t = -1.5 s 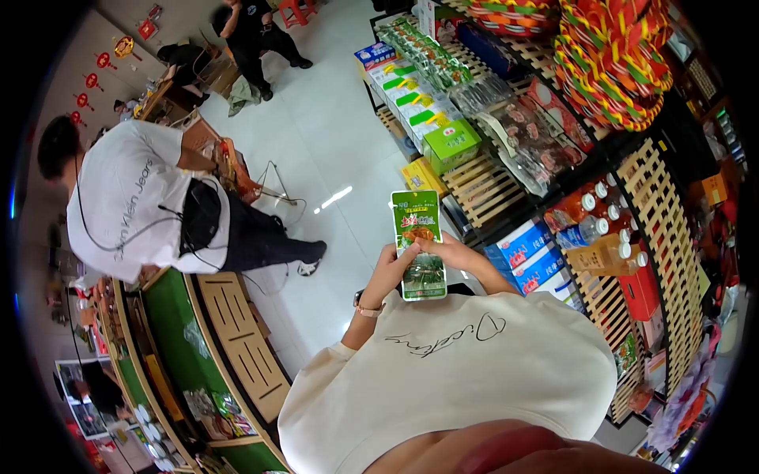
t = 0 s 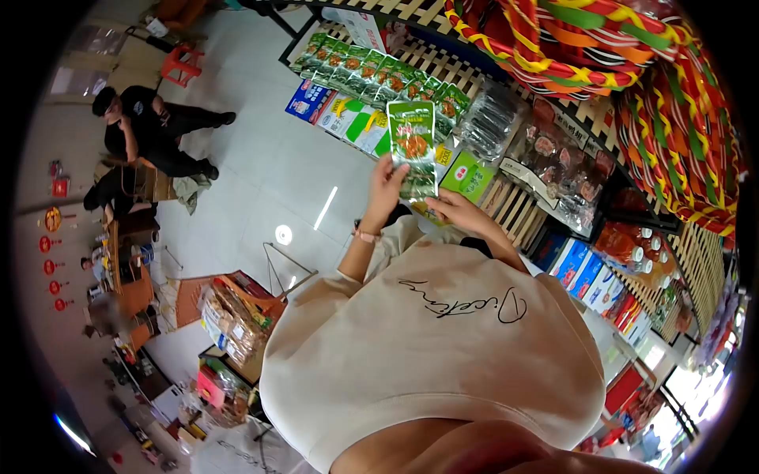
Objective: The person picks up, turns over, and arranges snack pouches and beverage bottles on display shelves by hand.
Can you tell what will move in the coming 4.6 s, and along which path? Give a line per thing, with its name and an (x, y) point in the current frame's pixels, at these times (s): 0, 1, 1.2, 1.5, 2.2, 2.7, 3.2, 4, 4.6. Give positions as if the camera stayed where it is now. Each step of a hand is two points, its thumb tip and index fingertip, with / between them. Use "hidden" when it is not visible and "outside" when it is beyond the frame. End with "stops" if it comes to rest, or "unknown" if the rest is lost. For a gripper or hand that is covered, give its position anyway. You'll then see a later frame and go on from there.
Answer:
green snack pouch: (413, 150) (404, 83) (428, 96) hidden hidden hidden hidden hidden hidden
left hand: (406, 166)/(404, 157) (395, 89)/(395, 76) (409, 125)/(414, 117) (461, 255)/(467, 256) (480, 278)/(487, 269) (555, 315)/(558, 309) (596, 401)/(596, 401) (628, 377)/(628, 376) (661, 315)/(660, 308)
right hand: (429, 202)/(431, 208) (433, 275)/(430, 276) (432, 286)/(430, 284) (433, 319)/(431, 315) outside outside (577, 440)/(575, 440) (627, 420)/(628, 419) (666, 373)/(670, 367)

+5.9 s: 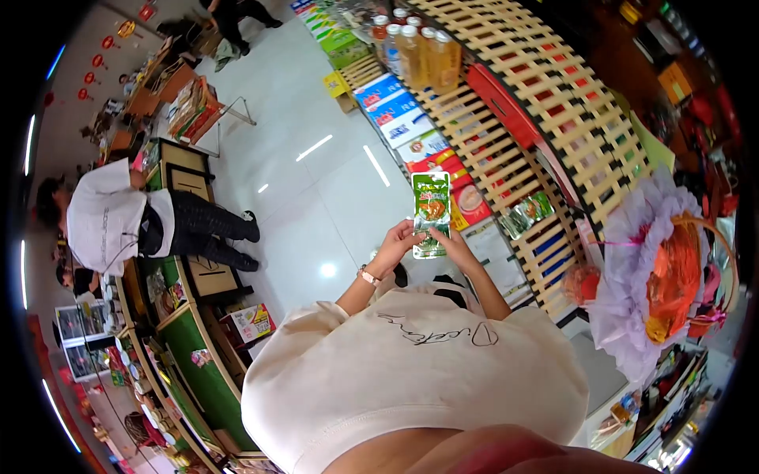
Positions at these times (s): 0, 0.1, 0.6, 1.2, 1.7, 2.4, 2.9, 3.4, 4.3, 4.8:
green snack pouch: (431, 214) (402, 213) (278, 184) (269, 127) (262, 77) (234, 44) (230, 36) outside outside outside
left hand: (421, 234)/(421, 228) (395, 235)/(397, 229) (278, 202)/(289, 208) (263, 139)/(267, 144) (259, 86)/(262, 89) (230, 49)/(232, 54) (227, 40)/(229, 44) (248, 1)/(251, 4) outside outside
right hand: (432, 229)/(426, 227) (403, 228)/(399, 227) (278, 191)/(284, 200) (266, 133)/(269, 146) (259, 78)/(260, 90) (230, 45)/(231, 51) (227, 36)/(227, 43) outside/(249, 2) outside/(302, 2) outside

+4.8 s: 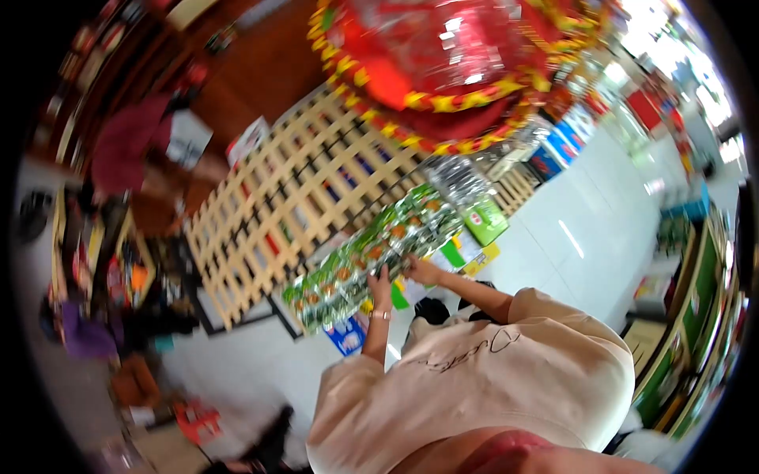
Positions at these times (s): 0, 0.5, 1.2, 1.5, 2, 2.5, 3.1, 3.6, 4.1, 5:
green snack pouch: (592, 61) (592, 61) (592, 61) (592, 61) (592, 61) (592, 61) (592, 61) (592, 61) (593, 62) (624, 84)
left hand: (384, 266)/(375, 263) (384, 272)/(370, 273) (625, 290)/(623, 286) (629, 260)/(631, 256) (657, 191)/(659, 189) (648, 160)/(648, 159) (653, 122)/(653, 121) (635, 83)/(635, 83) (611, 68)/(606, 66) (637, 86)/(636, 87)
right hand: (401, 272)/(404, 257) (493, 270)/(489, 266) (631, 296)/(630, 291) (636, 280)/(637, 274) (668, 209)/(667, 204) (668, 197)/(668, 194) (672, 137)/(673, 137) (644, 90)/(645, 90) (607, 68)/(603, 65) (633, 81)/(632, 86)

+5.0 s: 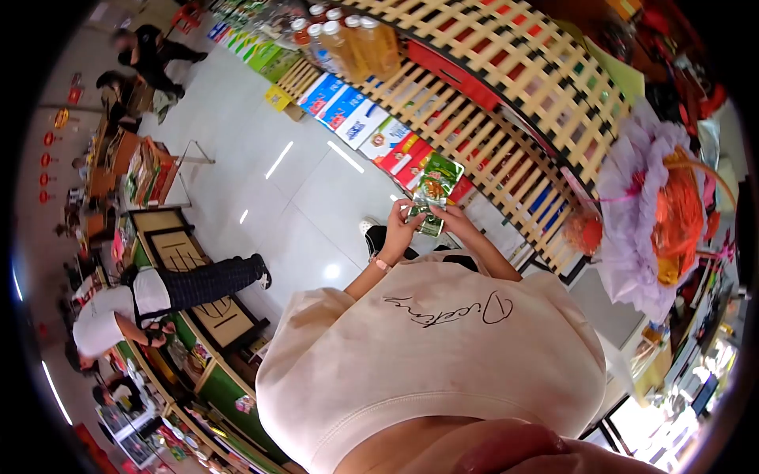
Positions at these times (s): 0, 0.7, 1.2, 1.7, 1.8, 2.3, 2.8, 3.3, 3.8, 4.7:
green snack pouch: (434, 193) (252, 182) (227, 154) (194, 107) (193, 102) (173, 87) (162, 81) (170, 53) (184, 28) (210, 2)
left hand: (423, 215)/(414, 205) (246, 208)/(239, 199) (224, 172)/(225, 167) (186, 117)/(191, 113) (187, 113)/(193, 110) (169, 95)/(172, 94) (153, 86)/(154, 86) (129, 54)/(126, 44) (171, 28)/(175, 25) (209, 9)/(207, 11)
right hand: (434, 207)/(428, 208) (252, 200)/(255, 205) (223, 164)/(228, 169) (193, 112)/(198, 121) (191, 107)/(195, 116) (171, 92)/(172, 96) (160, 84)/(162, 87) (168, 60)/(169, 63) (182, 33)/(185, 34) (209, 13)/(209, 14)

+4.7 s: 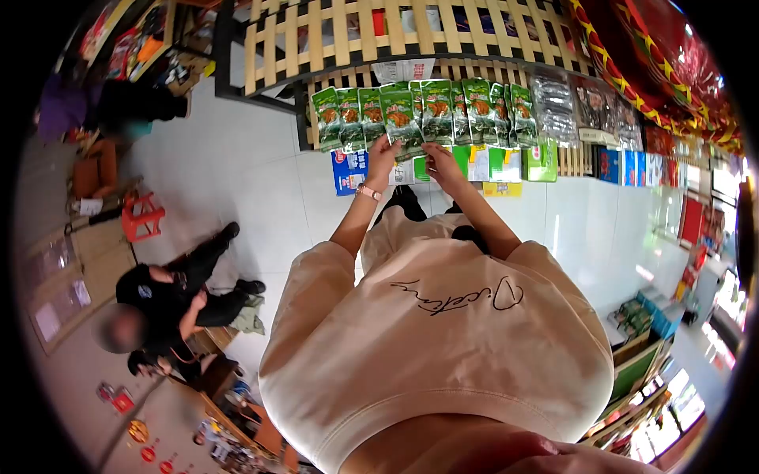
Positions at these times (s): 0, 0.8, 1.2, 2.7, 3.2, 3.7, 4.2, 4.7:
green snack pouch: (402, 121) (466, 131) hidden hidden hidden hidden hidden hidden
left hand: (401, 140)/(397, 148) (452, 121)/(453, 113) unknown
right hand: (427, 148)/(427, 151) (500, 206)/(498, 208) (557, 276)/(555, 278) (653, 292)/(651, 292) (676, 258)/(675, 256) (696, 219)/(694, 217) (699, 168)/(699, 158) (697, 153)/(695, 141)

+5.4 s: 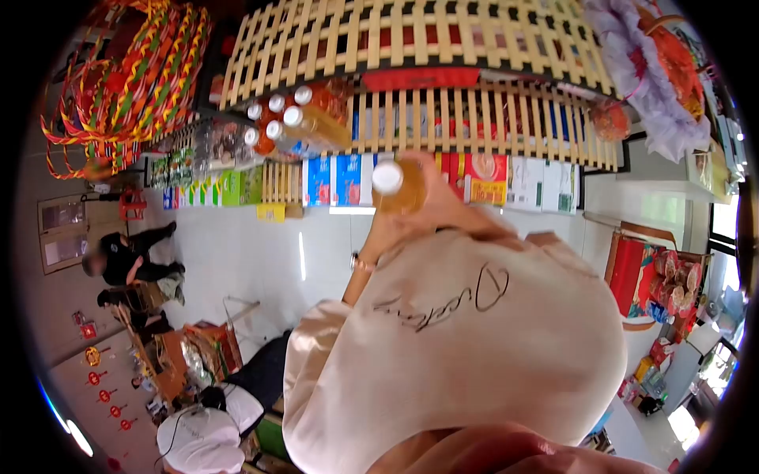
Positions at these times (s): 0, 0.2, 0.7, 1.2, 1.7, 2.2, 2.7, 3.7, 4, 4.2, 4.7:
large yellow tea bottle with white cap: (400, 187) (395, 220) (354, 214) (431, 265) (465, 306) (564, 224) (596, 125) (590, 108) stops
left hand: (421, 230)/(408, 195) (424, 237)/(408, 196) (393, 236)/(329, 227) (417, 322)/(387, 272) (469, 326)/(467, 296) (567, 254)/(573, 223) (604, 140)/(601, 124) (572, 143)/(561, 118) (428, 258)/(419, 257) (389, 300)/(387, 301) (296, 147)/(283, 140)
right hand: (396, 218)/(401, 157) (406, 255)/(394, 191) (365, 276)/(371, 200) (444, 294)/(443, 242) (481, 370)/(488, 306) (580, 235)/(586, 200) (601, 162)/(601, 153) (571, 206)/(568, 203) (542, 196)/(540, 192) (500, 186)/(497, 179) (347, 149)/(343, 119)

